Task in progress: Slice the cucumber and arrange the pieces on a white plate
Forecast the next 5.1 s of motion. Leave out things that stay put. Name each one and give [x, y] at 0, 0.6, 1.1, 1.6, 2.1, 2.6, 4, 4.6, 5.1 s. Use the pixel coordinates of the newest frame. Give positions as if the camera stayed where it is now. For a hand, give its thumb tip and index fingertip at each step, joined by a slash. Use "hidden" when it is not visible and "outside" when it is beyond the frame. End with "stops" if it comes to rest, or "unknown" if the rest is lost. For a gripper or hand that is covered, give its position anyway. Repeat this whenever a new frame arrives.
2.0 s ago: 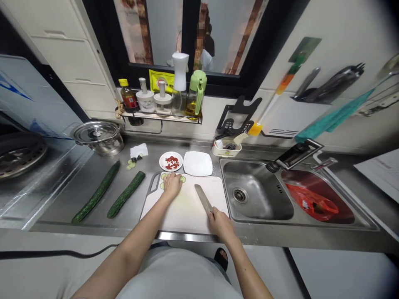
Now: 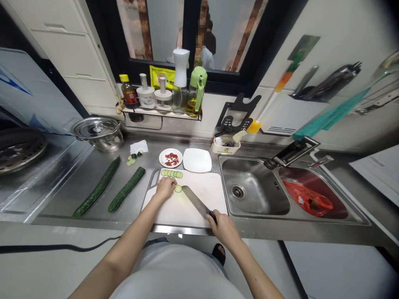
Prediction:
kitchen knife with black handle: [204, 209] [200, 210] [198, 211] [196, 207] [196, 207] [195, 207] [204, 200] stops
right hand: [209, 215]/[211, 217] [205, 216]/[208, 219] [204, 217]/[205, 219] [201, 213]/[201, 216] [201, 213]/[202, 216] [200, 213]/[201, 214] [208, 206]/[209, 209] stops

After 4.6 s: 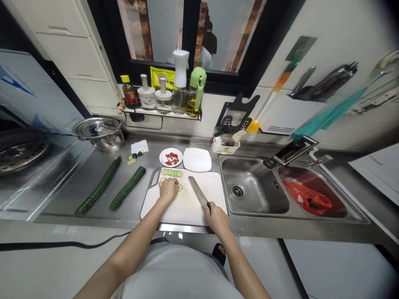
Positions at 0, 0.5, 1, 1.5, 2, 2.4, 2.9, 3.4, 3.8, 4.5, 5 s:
kitchen knife with black handle: [203, 200] [203, 199] [204, 198] [204, 198] [203, 199] [204, 199] [204, 199] [204, 204] [202, 208] stops
round cucumber slice: [180, 188] [181, 188] [166, 184] [164, 181] [164, 181] [164, 181] [164, 181] [164, 181] hidden hidden hidden
round cucumber slice: [180, 174] [180, 174] [180, 174] [180, 174] [180, 174] [180, 173] [181, 176] [181, 187] stops
left hand: [178, 185]/[178, 185] [178, 188]/[179, 188] [162, 183]/[164, 182] [161, 182]/[162, 182] [171, 178]/[172, 177] [179, 175]/[178, 172] [177, 175]/[179, 174] [176, 185]/[179, 183] stops
right hand: [206, 205]/[208, 209] [207, 205]/[209, 208] [207, 204]/[209, 207] [207, 203]/[208, 207] [207, 203]/[209, 207] [207, 204]/[208, 207] [207, 204]/[209, 208] [209, 211]/[211, 215] [206, 213]/[209, 217] stops

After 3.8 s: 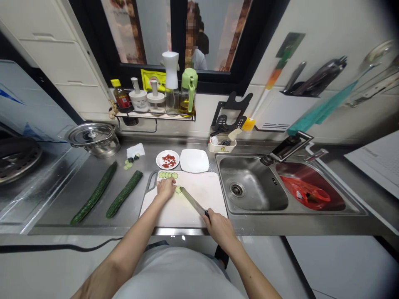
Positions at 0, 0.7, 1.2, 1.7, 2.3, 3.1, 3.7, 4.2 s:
right hand: [205, 215]/[208, 218] [204, 216]/[207, 218] [204, 214]/[206, 216] [202, 210]/[203, 213] [202, 212]/[204, 214] [202, 209]/[204, 210] stops

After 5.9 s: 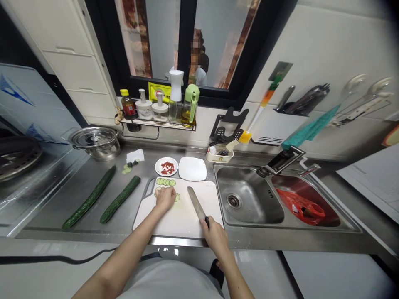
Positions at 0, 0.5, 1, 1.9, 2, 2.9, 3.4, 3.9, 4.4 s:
kitchen knife with black handle: [201, 213] [202, 213] [201, 213] [201, 212] [201, 212] [202, 214] [202, 214] [196, 221] [196, 221]
round cucumber slice: [177, 197] [167, 197] [158, 197] hidden hidden hidden hidden hidden hidden
round cucumber slice: [172, 183] [172, 183] [172, 183] [172, 182] [172, 182] [174, 196] [176, 199] stops
left hand: [174, 194]/[174, 195] [163, 196]/[165, 195] [154, 196]/[155, 195] [169, 185]/[170, 181] [171, 184]/[171, 180] [173, 191]/[176, 194] [173, 192]/[177, 193] [172, 195]/[173, 194] [173, 195]/[173, 194]
right hand: [204, 220]/[206, 223] [204, 219]/[206, 223] [204, 219]/[206, 223] [204, 218]/[207, 222] [204, 218]/[206, 223] [206, 222]/[207, 224] [205, 222]/[207, 224] [201, 229]/[204, 233] [201, 229]/[204, 231]

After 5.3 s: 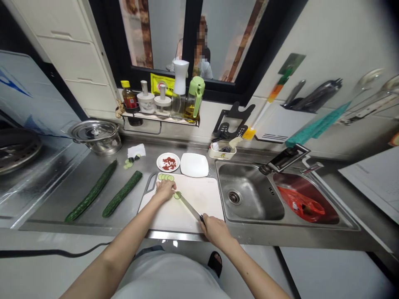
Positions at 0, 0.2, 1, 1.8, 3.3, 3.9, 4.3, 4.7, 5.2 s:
kitchen knife with black handle: [196, 213] [195, 213] [198, 217] [196, 213] [201, 218] [208, 212] [206, 209] stops
round cucumber slice: [178, 195] [178, 195] [178, 195] [178, 195] [178, 195] [180, 195] [180, 195] [176, 197] [159, 196]
left hand: [174, 191]/[175, 189] [174, 191]/[175, 189] [174, 191]/[175, 189] [174, 191]/[175, 190] [174, 191]/[175, 190] [176, 191]/[178, 193] [176, 194]/[178, 192] [172, 195]/[175, 193] [156, 195]/[159, 194]
right hand: [202, 221]/[203, 221] [202, 221]/[203, 220] [205, 226]/[206, 225] [202, 222]/[203, 221] [211, 228]/[210, 229] [214, 219]/[213, 225] [211, 215]/[211, 220] stops

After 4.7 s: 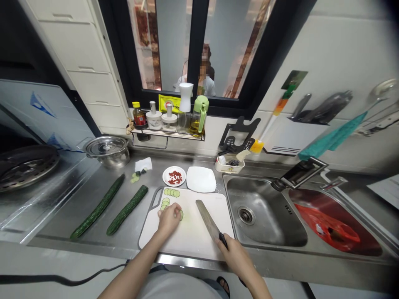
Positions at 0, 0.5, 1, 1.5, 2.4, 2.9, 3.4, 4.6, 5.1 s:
kitchen knife with black handle: [214, 230] [212, 229] [212, 230] [209, 229] [209, 230] [204, 232] [202, 231] [202, 225] [201, 224]
round cucumber slice: [181, 214] [164, 213] [163, 213] hidden hidden hidden hidden hidden hidden
round cucumber slice: [176, 194] [176, 194] [176, 194] [176, 193] [180, 199] [182, 205] stops
left hand: [177, 213]/[179, 211] [160, 212]/[163, 211] [162, 209]/[164, 207] [174, 195]/[175, 191] [175, 197]/[178, 194] [177, 201]/[181, 200] unknown
right hand: [219, 237]/[218, 243] [217, 237]/[216, 242] [217, 237]/[217, 244] [213, 236]/[214, 242] [214, 239]/[215, 241] [210, 242]/[212, 246] [208, 241]/[211, 246] [209, 234]/[210, 234] [207, 232]/[209, 232]

